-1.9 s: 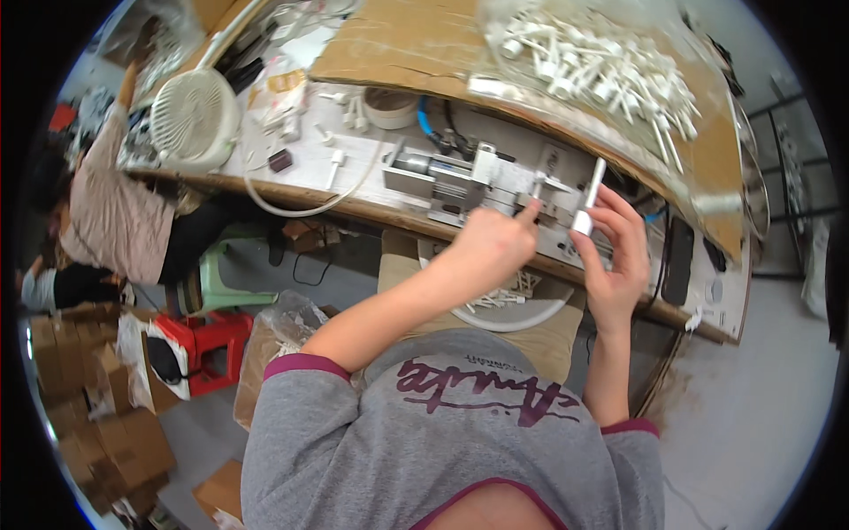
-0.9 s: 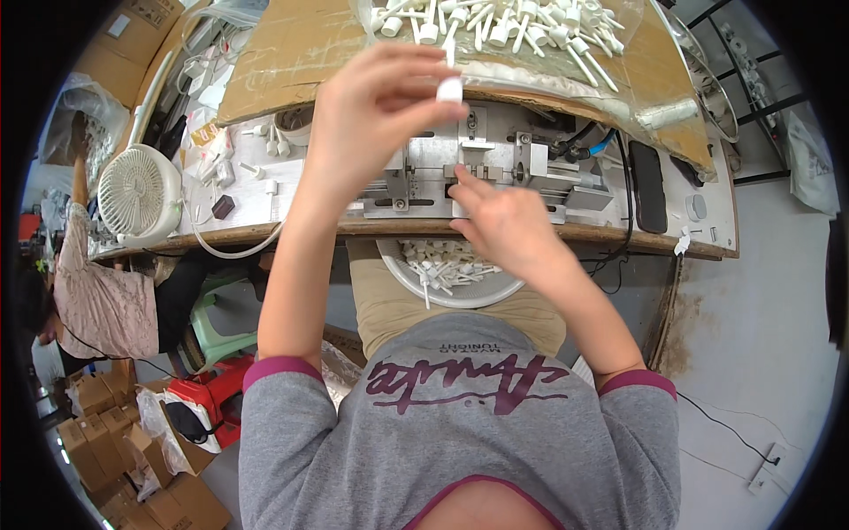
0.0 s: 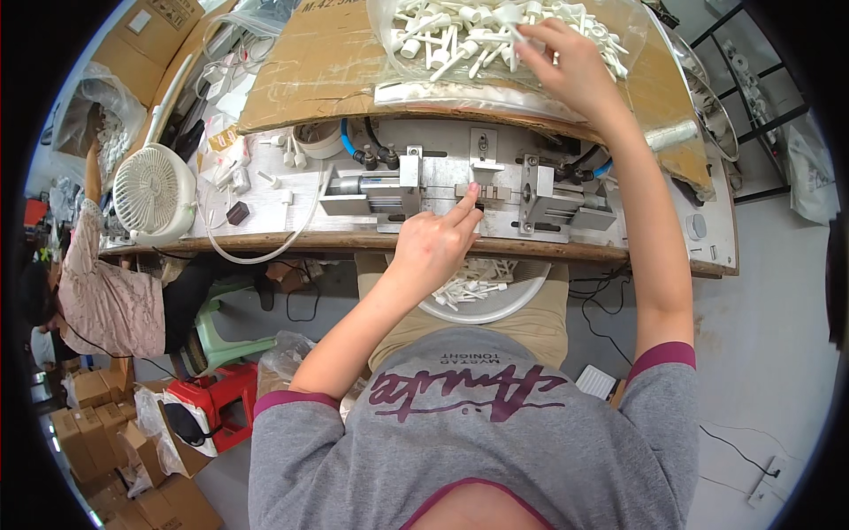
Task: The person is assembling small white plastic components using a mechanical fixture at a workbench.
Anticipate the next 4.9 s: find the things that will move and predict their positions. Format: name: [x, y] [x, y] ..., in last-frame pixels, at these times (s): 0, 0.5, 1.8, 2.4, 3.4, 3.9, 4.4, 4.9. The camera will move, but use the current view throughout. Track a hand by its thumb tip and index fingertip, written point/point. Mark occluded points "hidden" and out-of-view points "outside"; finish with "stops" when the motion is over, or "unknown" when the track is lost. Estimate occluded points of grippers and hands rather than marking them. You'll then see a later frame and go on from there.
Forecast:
white plastic stem with cap: [520, 40] [561, 63] [471, 193] hidden hidden hidden hidden hidden
white plastic stem with cap: hidden hidden [548, 194] [492, 193] hidden hidden hidden hidden
white plastic stem with cap: hidden hidden hidden hidden [493, 205] [475, 198] [473, 193] hidden
white plastic stem with cap: hidden hidden hidden hidden [512, 146] [534, 165] [523, 208] [466, 203]
left hand: [470, 236]/[472, 218] [493, 190]/[488, 146] [465, 239]/[476, 219] [483, 233]/[492, 200] [485, 231]/[487, 195] [465, 240]/[469, 223] [470, 241]/[478, 215] [467, 239]/[469, 220]
right hand: [518, 48]/[517, 32] [559, 39]/[539, 44] [545, 191]/[526, 180] [490, 177]/[483, 179] [511, 200]/[497, 171] [537, 174]/[533, 156] [525, 180]/[524, 196] [505, 36]/[501, 20]

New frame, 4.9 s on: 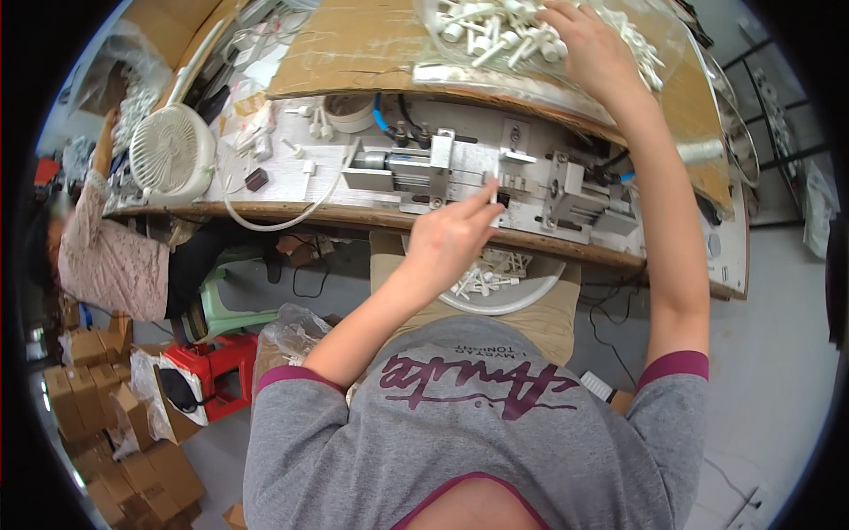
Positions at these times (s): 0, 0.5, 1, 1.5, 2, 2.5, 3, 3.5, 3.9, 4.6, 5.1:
white plastic stem with cap: [495, 192] [507, 175] [504, 197] hidden hidden hidden hidden hidden hidden hidden hidden
white plastic stem with cap: hidden hidden [550, 58] [554, 178] [498, 205] [499, 182] hidden hidden hidden hidden hidden
white plastic stem with cap: hidden hidden hidden [581, 223] [569, 197] [593, 178] [548, 207] [538, 213] [508, 200] [499, 186] hidden
white plastic stem with cap: hidden hidden hidden hidden hidden hidden hidden hidden hidden [528, 42] [506, 168]
left hand: [492, 228]/[496, 209] [499, 227]/[504, 211] [503, 241]/[504, 220] [518, 215]/[528, 163] [492, 238]/[499, 213] [490, 229]/[497, 208] outside [452, 529]/[463, 522] [500, 149]/[496, 144] [517, 40]/[520, 34] [501, 213]/[518, 180]
right hand: [552, 34]/[549, 18] [564, 72]/[535, 50] [575, 32]/[564, 22] [573, 175]/[543, 165] [580, 190]/[581, 158] [604, 209]/[604, 182] [545, 247]/[552, 213] [534, 250]/[540, 218] [513, 237]/[511, 216] [498, 225]/[502, 208] [510, 3]/outside

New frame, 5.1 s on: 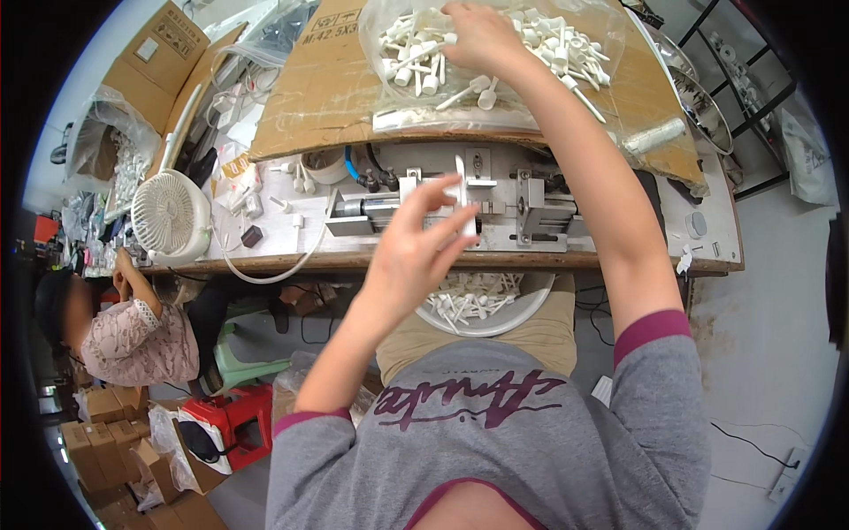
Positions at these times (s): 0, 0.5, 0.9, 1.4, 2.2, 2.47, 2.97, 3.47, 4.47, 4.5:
white plastic stem with cap: [464, 199] [469, 210] [470, 210] [453, 247] hidden hidden hidden hidden hidden hidden
white plastic stem with cap: hidden [466, 60] [511, 25] [511, 169] [467, 219] [460, 264] hidden hidden hidden hidden
white plastic stem with cap: hidden hidden hidden hidden [450, 73] [463, 155] [469, 213] [468, 230] hidden hidden
white plastic stem with cap: hidden hidden hidden hidden hidden hidden hidden [563, 95] [477, 215] [475, 222]
left hand: [468, 241]/[476, 208] [476, 256]/[475, 236] [474, 254]/[473, 237] [447, 123]/[441, 95] [461, 81]/[448, 65] [470, 190]/[470, 162] [470, 255]/[471, 238] [486, 236]/[478, 203] [490, 251]/[485, 216] [484, 258]/[480, 226]
right hand: [448, 36]/[450, 14] [473, 66]/[451, 45] [498, 33]/[495, 18] [511, 199]/[512, 168] [473, 236]/[474, 212] [516, 99]/[539, 78] [516, 90]/[529, 79] [554, 93]/[557, 84] [519, 183]/[516, 192] [527, 180]/[528, 195]

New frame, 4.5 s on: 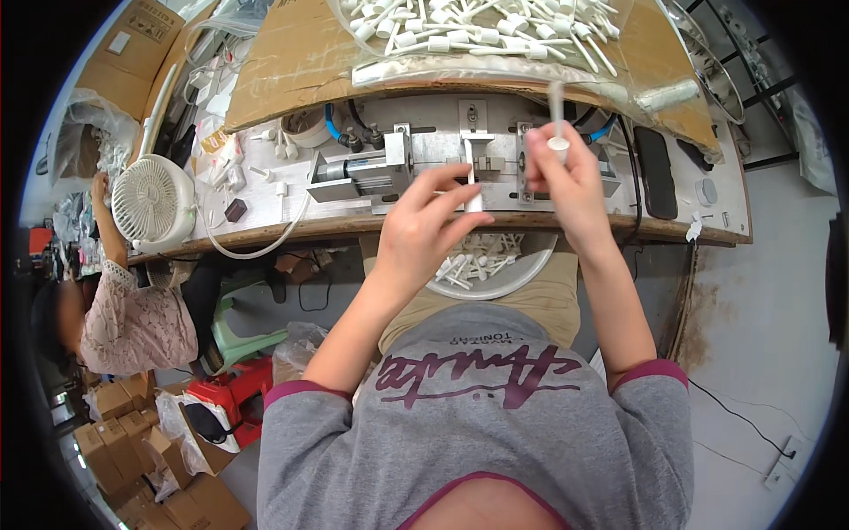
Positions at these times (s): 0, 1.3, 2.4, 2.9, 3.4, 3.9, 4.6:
white plastic stem with cap: [557, 122] [464, 164] hidden hidden hidden hidden hidden
white plastic stem with cap: hidden [505, 26] [464, 171] [463, 166] hidden hidden hidden
white plastic stem with cap: hidden hidden [520, 155] [473, 202] [465, 189] [463, 172] hidden
white plastic stem with cap: hidden hidden [576, 169] [549, 217] [544, 169] [520, 194] [463, 173]
white plastic stem with cap: hidden hidden [548, 150] [522, 196] [554, 181] [545, 192] [541, 177]
left hand: [482, 219]/[477, 183] [463, 214]/[467, 194] [468, 214]/[468, 195] [501, 225]/[486, 190] [467, 224]/[468, 198] [480, 223]/[480, 189] [468, 213]/[470, 191]
right hand: [530, 133]/[530, 149] [515, 51]/[510, 28] [520, 155]/[529, 143] [513, 205]/[514, 176] [523, 180]/[528, 166] [505, 201]/[530, 161] [542, 181]/[526, 156]

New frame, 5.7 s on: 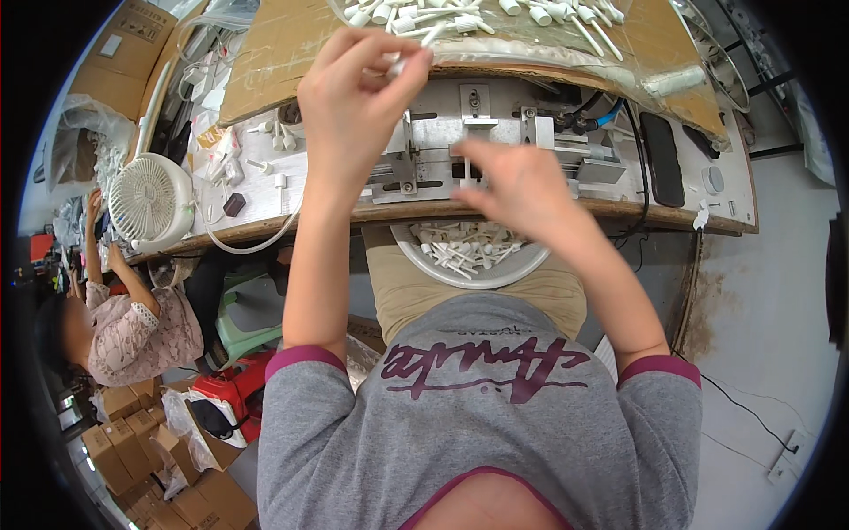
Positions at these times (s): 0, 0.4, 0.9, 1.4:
white plastic stem with cap: [414, 50] [463, 173] [470, 158] hidden
bunch of white plastic stems: hidden hidden outside [545, 89]
left hand: [427, 59]/[414, 40] [467, 204]/[466, 178] [473, 200]/[473, 181] [503, 145]/[497, 96]
right hand: [466, 179]/[472, 154] [452, 22]/[455, 5] outside [498, 94]/[502, 108]

